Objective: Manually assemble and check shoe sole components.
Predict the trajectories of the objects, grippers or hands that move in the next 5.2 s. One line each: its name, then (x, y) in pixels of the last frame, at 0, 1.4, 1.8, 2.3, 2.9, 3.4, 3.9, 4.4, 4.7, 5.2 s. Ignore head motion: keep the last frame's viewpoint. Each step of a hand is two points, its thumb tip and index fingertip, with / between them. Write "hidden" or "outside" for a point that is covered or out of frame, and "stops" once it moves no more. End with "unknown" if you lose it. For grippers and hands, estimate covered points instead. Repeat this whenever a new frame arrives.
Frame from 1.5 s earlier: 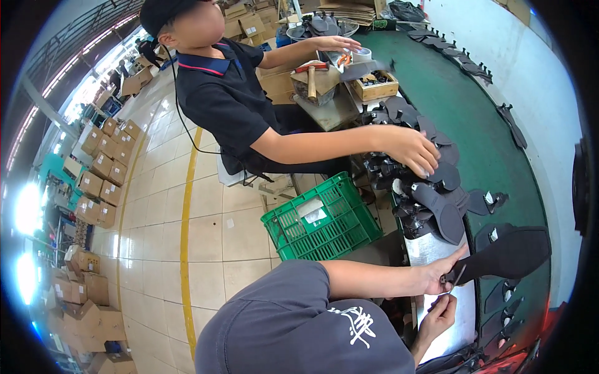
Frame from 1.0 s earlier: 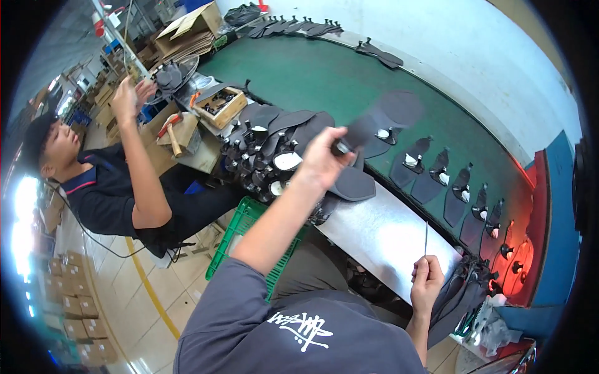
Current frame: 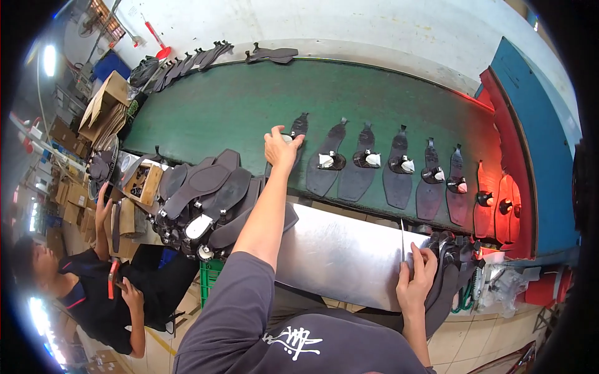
black flexible shoe sole: (293, 145) (363, 297) (354, 302) (353, 303) (353, 304) (353, 304) (356, 306) (362, 310) (362, 311) (371, 305)
glossy black heel: (288, 139) (328, 286) (329, 286) (328, 289) (328, 289) (328, 289) (330, 291) (328, 297) (329, 301) (330, 290)
left hand: (300, 138)/(279, 130) (320, 288)/(326, 267) (320, 291)/(326, 270) (319, 295)/(326, 274) (320, 295)/(326, 274) (320, 295)/(328, 274) (321, 298)/(329, 278) (312, 303)/(325, 290) (317, 303)/(331, 291) (324, 295)/(337, 275)
right hand: (407, 267)/(415, 247) (351, 318)/(369, 291) (351, 319)/(360, 296) (349, 317)/(356, 296) (350, 316)/(355, 296) (350, 317)/(355, 295) (350, 315)/(354, 295) (347, 317)/(349, 298) (344, 316)/(346, 296) (344, 311)/(343, 304)

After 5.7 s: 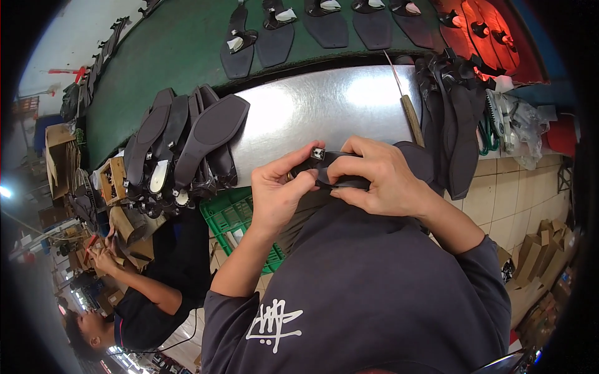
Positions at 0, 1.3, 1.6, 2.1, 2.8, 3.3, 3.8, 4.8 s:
wooden-handled awl: (405, 99) (405, 99) (405, 99) (405, 99) (401, 90) (328, 172) (338, 158) (306, 213)
black flexible shoe sole: (374, 170) (381, 181) (382, 184) (377, 181) (305, 110) (333, 94) (339, 104) (347, 95)
glossy black heel: (314, 166) (313, 184) (310, 185) (311, 195) (274, 161) (297, 160) (297, 161) (282, 158)
left hand: (313, 171)/(315, 144) (321, 177)/(329, 169) (320, 173)/(325, 170) (318, 187)/(322, 184) (263, 151)/(269, 136) (290, 139)/(301, 138) (274, 137)/(294, 138) (230, 143)/(277, 136)
right hand: (342, 194)/(339, 180) (342, 190)/(356, 183) (341, 190)/(352, 183) (342, 191)/(351, 183) (402, 102)/(402, 79) (333, 176)/(322, 143) (337, 165)/(325, 145) (324, 199)/(317, 193)

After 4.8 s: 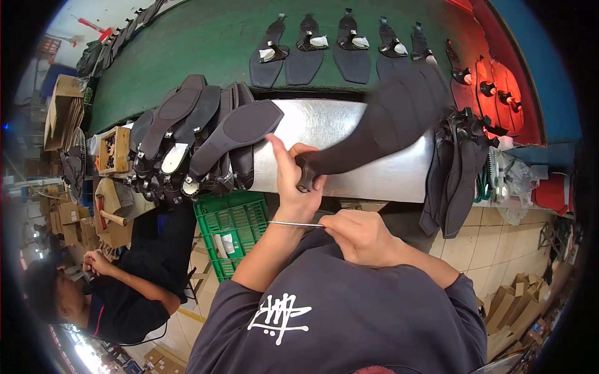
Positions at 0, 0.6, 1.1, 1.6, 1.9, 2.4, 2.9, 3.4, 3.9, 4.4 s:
wooden-handled awl: (323, 226) (344, 193) (353, 197) (411, 134) (415, 137) (416, 137) (415, 141) stops
black flexible shoe sole: (374, 129) (291, 112) (275, 86) (175, 112) stops
glossy black heel: (307, 172) (322, 181) (275, 154) (154, 152) stops
black flexible shoe sole: (268, 56) (268, 56) (268, 56) (268, 56) (268, 56) (243, 24) (385, 162) (354, 183) (351, 188) (356, 192)
glossy black heel: (272, 53) (272, 53) (272, 53) (272, 53) (264, 53) (234, 21) (331, 156) (314, 179) (317, 182) (319, 183)
left hand: (266, 145)/(310, 150) (282, 136)/(320, 156) (249, 119)/(271, 122) (120, 125)/(113, 128) (269, 49)/(247, 49) (261, 22)/(241, 20) (316, 163)/(321, 148) (303, 180)/(304, 156) (308, 190)/(308, 165) (311, 196)/(312, 169)
right hand: (342, 216)/(338, 209) (348, 197)/(351, 199) (356, 193)/(355, 195) (415, 147)/(411, 131) (419, 152)/(417, 136) (421, 150)/(422, 130) (404, 150)/(395, 115) (355, 205)/(357, 160) (352, 204)/(347, 173) (352, 205)/(346, 174)

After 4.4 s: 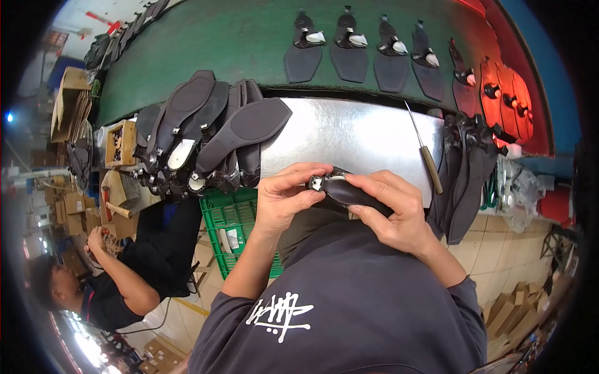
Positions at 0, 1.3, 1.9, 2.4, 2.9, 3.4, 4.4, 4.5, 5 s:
wooden-handled awl: (423, 149) (423, 149) (423, 149) (423, 149) (423, 149) (423, 149) (360, 200) (361, 200) (370, 185)
black flexible shoe sole: (363, 195) (383, 205) (383, 208) (373, 205) (389, 209) (386, 217) (381, 131) (386, 132) (385, 141)
glossy black heel: (327, 184) (340, 189) (340, 189) (341, 191) (343, 199) (340, 208) (339, 178) (341, 180) (345, 185)
left hand: (318, 197)/(320, 171) (333, 198)/(343, 172) (335, 192)/(344, 172) (331, 189)/(343, 165) (334, 191)/(351, 180) (343, 201)/(347, 202) (325, 156)/(333, 152) (330, 156)/(338, 155) (331, 156)/(341, 161)
right hand: (359, 208)/(354, 178) (360, 214)/(355, 203) (356, 220)/(358, 206) (359, 218)/(360, 207) (365, 208)/(375, 204) (362, 212)/(371, 207) (367, 205)/(362, 167) (367, 203)/(363, 169) (373, 189)/(362, 174)

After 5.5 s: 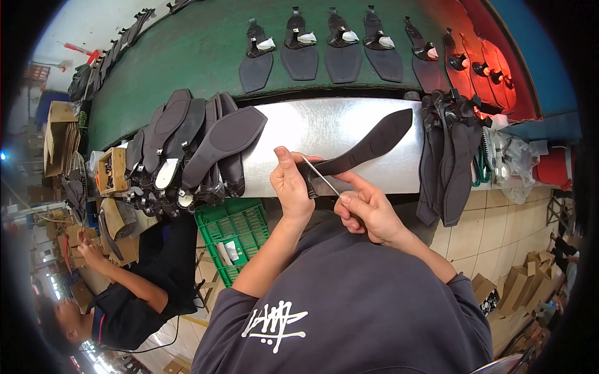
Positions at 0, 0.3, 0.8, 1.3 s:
black flexible shoe sole: (363, 151) (364, 151) (330, 97) (305, 94)
left hand: (273, 150)/(314, 163) (255, 162)/(310, 165) (261, 141)/(304, 144) (292, 138)/(313, 156)
right hand: (342, 196)/(331, 176) (349, 196)/(335, 187) (345, 204)/(341, 199) (340, 195)/(340, 194)

